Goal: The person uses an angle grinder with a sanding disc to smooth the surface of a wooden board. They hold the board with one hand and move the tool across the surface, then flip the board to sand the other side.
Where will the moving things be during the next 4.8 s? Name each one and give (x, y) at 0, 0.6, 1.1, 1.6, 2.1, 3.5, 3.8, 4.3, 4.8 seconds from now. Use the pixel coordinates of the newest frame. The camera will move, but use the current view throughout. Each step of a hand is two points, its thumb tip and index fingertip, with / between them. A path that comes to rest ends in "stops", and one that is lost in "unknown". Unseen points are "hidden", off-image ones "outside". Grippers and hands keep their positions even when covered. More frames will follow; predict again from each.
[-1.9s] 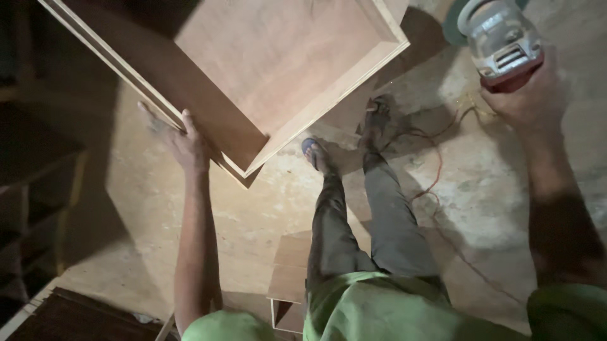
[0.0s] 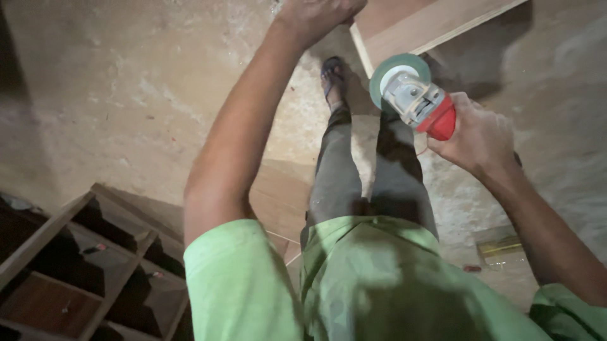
red and silver angle grinder: (422, 106) (513, 88) (588, 81) outside outside (584, 67) (514, 112) (425, 171) (500, 185)
open plywood drawer box: (408, 17) (416, 10) outside outside outside outside outside (455, 22) hidden
left hand: (350, 13)/(354, 3) (342, 21)/(339, 19) (324, 65)/(330, 52) (318, 59)/(324, 51) (337, 79)/(348, 61) (381, 73)/(385, 68) (425, 43)/(429, 38) (430, 35)/(438, 31) unknown
right hand: (425, 135)/(448, 101) (503, 124)/(542, 100) (572, 120)/outside outside outside (544, 91)/(556, 74) (485, 127)/(493, 116) (409, 186)/(415, 172) (471, 192)/(484, 183)

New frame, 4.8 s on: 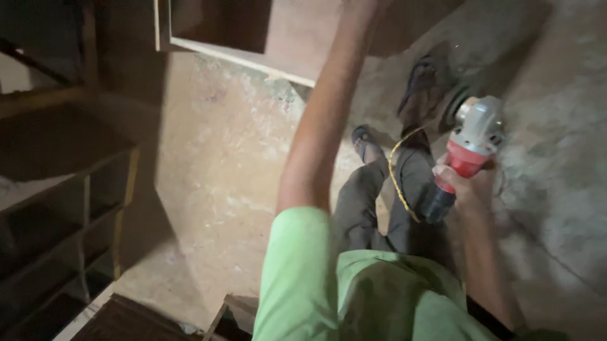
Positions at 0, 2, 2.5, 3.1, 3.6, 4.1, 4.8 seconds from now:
red and silver angle grinder: (469, 148) (344, 157) (340, 154) (400, 123) (479, 101) (459, 93) (463, 73)
open plywood drawer box: hidden hidden hidden (308, 78) (304, 58) (299, 33) (287, 34)
right hand: (439, 168)/(450, 153) (356, 171)/(359, 146) (352, 174)/(354, 142) (407, 153)/(422, 119) (472, 135)/(506, 104) (459, 121)/(489, 99) (463, 107)/(492, 78)

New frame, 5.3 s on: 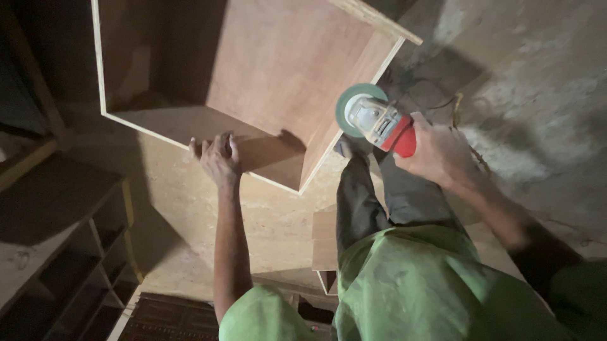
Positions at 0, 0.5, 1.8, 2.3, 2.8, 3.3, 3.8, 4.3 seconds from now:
red and silver angle grinder: (384, 126) (384, 155) (402, 22) (393, 68) (357, 161) (368, 216) (433, 198) (434, 210)
open plywood drawer box: (237, 76) (224, 99) (193, 40) (205, 60) (204, 148) (231, 200) (277, 247) (277, 247)
left hand: (231, 136)/(230, 133) (224, 131)/(224, 132) (232, 121)/(240, 119) (233, 122)/(241, 119) (232, 115)/(238, 110) (240, 104)/(237, 94) (366, 247)/(376, 224) (373, 253)/(385, 229)
right hand: (396, 153)/(414, 122) (388, 183)/(409, 156) (384, 57)/(391, 35) (377, 99)/(380, 81) (346, 188)/(347, 167) (355, 234)/(359, 221) (407, 215)/(417, 195) (408, 216)/(416, 197)

